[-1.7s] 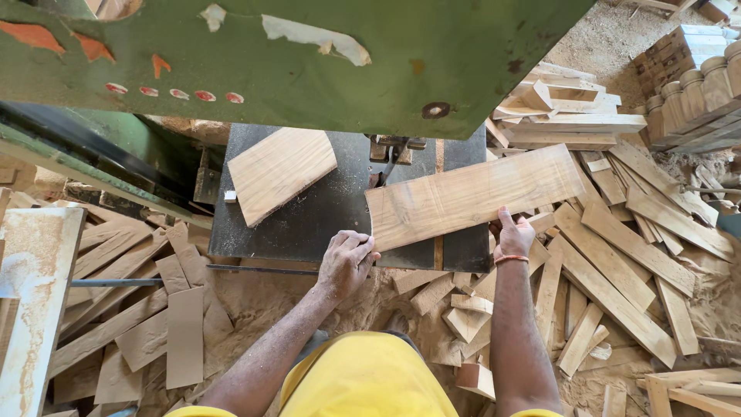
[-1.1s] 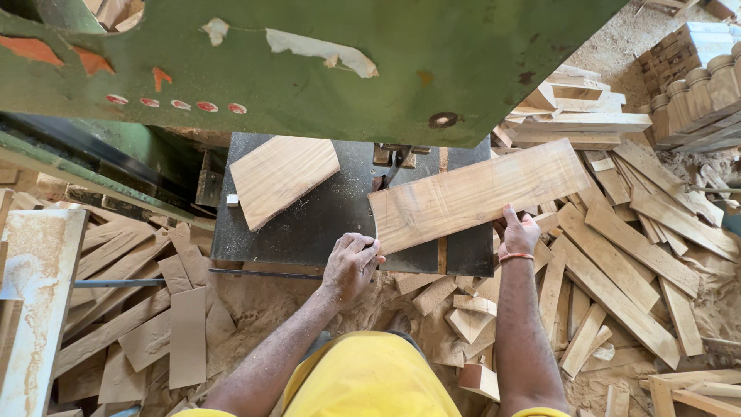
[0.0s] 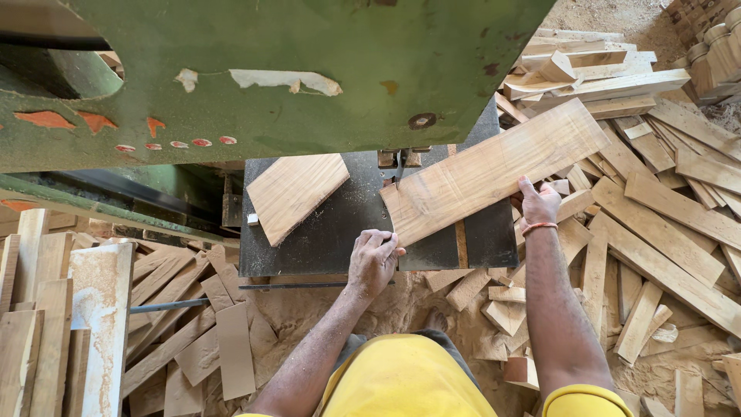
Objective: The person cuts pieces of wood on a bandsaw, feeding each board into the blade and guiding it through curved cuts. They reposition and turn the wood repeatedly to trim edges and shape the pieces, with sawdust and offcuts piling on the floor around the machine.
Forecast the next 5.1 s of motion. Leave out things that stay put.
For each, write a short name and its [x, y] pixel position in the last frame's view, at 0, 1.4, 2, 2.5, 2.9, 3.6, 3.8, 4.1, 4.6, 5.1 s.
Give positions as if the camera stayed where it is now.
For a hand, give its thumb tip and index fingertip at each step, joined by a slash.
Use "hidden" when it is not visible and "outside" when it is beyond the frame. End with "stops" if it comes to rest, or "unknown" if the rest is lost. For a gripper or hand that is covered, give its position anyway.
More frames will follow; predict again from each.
light wooden board: [494, 173] [498, 151] [500, 145] [498, 143] [494, 132] [498, 134] [510, 146] [522, 202] [454, 277] [395, 254]
left hand: [402, 249]/[396, 237] [407, 232]/[401, 221] [406, 223]/[400, 211] [403, 219]/[394, 215] [397, 211]/[392, 208] [384, 190]/[384, 190] [364, 182]/[366, 185] [349, 273]/[344, 266] [369, 320]/[349, 265] [331, 301]/[321, 237]
right hand: [522, 171]/[522, 174] [521, 150]/[521, 150] [519, 144]/[519, 146] [515, 137]/[514, 139] [510, 126]/[509, 131] [516, 127]/[518, 126] [530, 141]/[533, 139] [547, 213]/[551, 218] [480, 298]/[485, 303] [467, 285]/[475, 285]

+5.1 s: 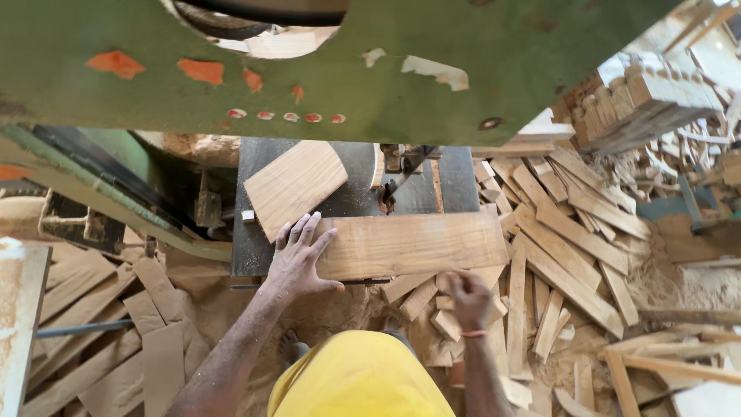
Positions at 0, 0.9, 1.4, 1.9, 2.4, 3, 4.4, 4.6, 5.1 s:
light wooden board: [403, 244] [397, 238] [404, 224] [404, 220] [404, 219] [403, 216] [403, 208] [404, 206] [403, 201]
left hand: [341, 289]/[331, 229] [339, 162]/[319, 130] [332, 263]/[329, 196] [330, 256]/[329, 192] [329, 253]/[328, 190] [329, 251]/[328, 187] [334, 251]/[327, 189] [334, 250]/[325, 188] [338, 246]/[326, 185]
right hand: [452, 274]/[457, 275] [460, 265]/[493, 233] [458, 255]/[490, 226] [456, 253]/[489, 225] [455, 253]/[488, 226] [454, 249]/[487, 222] [456, 235]/[485, 207] [456, 231]/[484, 204] [456, 222]/[483, 194]

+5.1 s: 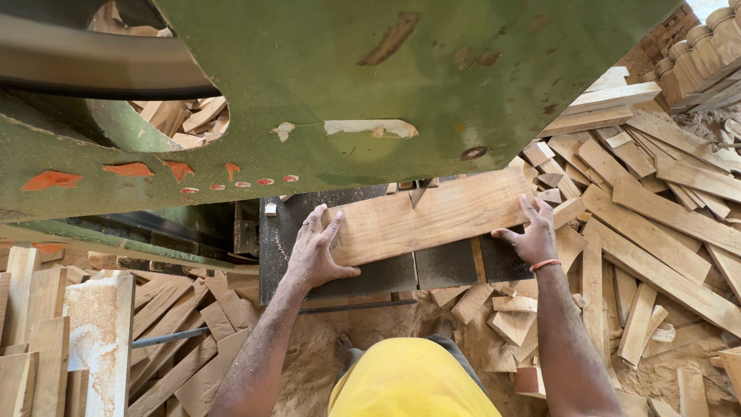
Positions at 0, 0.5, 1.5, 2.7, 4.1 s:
light wooden board: [425, 218] [426, 214] [422, 210] [412, 200] [366, 208]
left hand: [356, 274]/[338, 212] [359, 274]/[337, 213] [365, 269]/[337, 212] [369, 257]/[336, 206] [377, 253]/[332, 211]
right hand: [492, 234]/[523, 197] [490, 227]/[519, 188] [487, 209]/[513, 169] [477, 184]/[491, 152] [456, 147]/[448, 108]

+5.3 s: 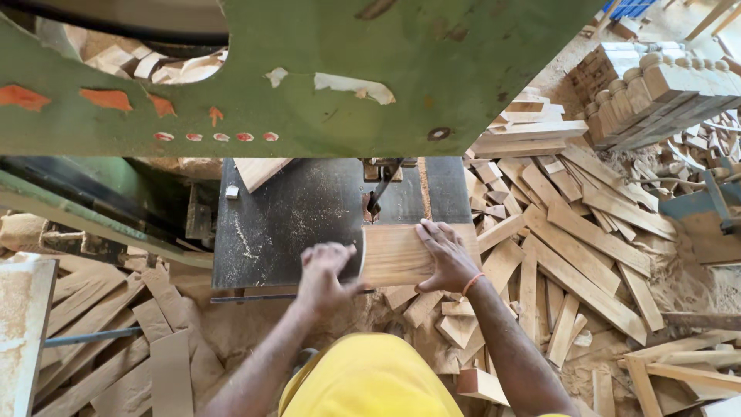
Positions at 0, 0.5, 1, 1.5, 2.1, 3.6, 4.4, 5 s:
light wooden board: [415, 254] [417, 230] [414, 224] [412, 221] [409, 220] [406, 207] [402, 196] [403, 188]
left hand: [365, 285]/[350, 251] [372, 278]/[367, 262] [371, 272]/[366, 261] [372, 268]/[365, 256] [372, 269]/[364, 258] [369, 258]/[362, 245] [365, 242]/[359, 231] [362, 222]/[357, 213]
right hand: [421, 286]/[421, 225] [432, 260]/[453, 214] [431, 252]/[445, 206] [429, 250]/[443, 203] [425, 248]/[439, 202] [422, 233]/[433, 188] [417, 220]/[429, 175] [414, 204]/[429, 158]

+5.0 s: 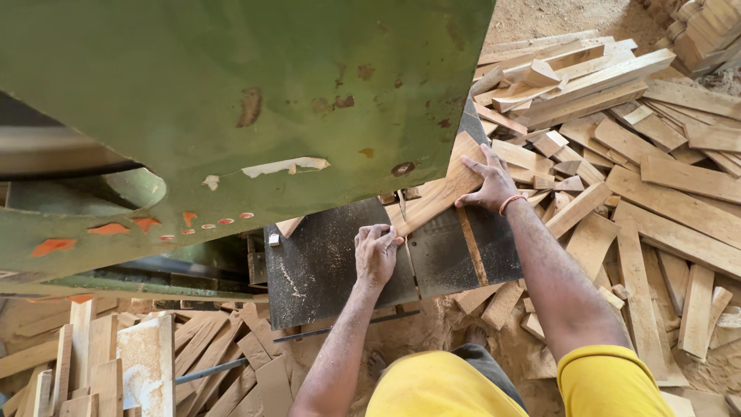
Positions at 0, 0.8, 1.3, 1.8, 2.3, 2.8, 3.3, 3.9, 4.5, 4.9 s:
light wooden board: [438, 195] [439, 177] [464, 204] [470, 253] [461, 264] [458, 251] [454, 221] [452, 218] [450, 215] [448, 212]
left hand: [402, 239]/[395, 231] [372, 252]/[365, 238] [377, 265]/[368, 251] [402, 287]/[397, 274] [414, 295]/[404, 278] [418, 284]/[398, 264] [413, 249]/[396, 232] [413, 248]/[396, 230] [408, 245]/[393, 228] [405, 240]/[392, 224]
right hand: [454, 207]/[459, 156] [454, 197]/[441, 135] [482, 241]/[483, 172] [482, 271]/[511, 251] [474, 303]/[487, 284] [478, 285]/[494, 234] [470, 255]/[487, 207] [469, 251]/[486, 205] [464, 249]/[482, 201] [462, 246]/[481, 200]

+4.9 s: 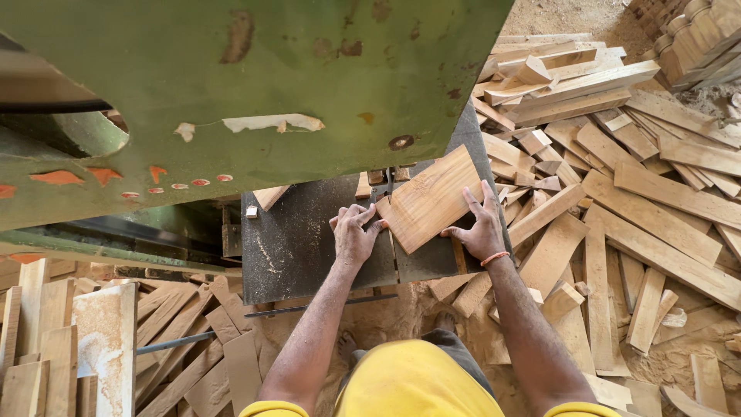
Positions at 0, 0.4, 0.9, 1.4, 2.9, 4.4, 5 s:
light wooden board: [431, 199] [430, 197] [431, 193] [429, 191] [433, 187] [437, 180] [441, 174]
left hand: [386, 224]/[374, 207] [383, 220]/[373, 201] [383, 212]/[373, 193] [381, 208]/[371, 189] [380, 190]/[369, 176] [380, 164]/[361, 141] [383, 158]/[359, 138]
right hand: [441, 234]/[465, 190] [439, 232]/[464, 188] [437, 226]/[464, 185] [434, 223]/[464, 183] [433, 218]/[467, 188] [430, 207]/[467, 188] [427, 202]/[467, 184]

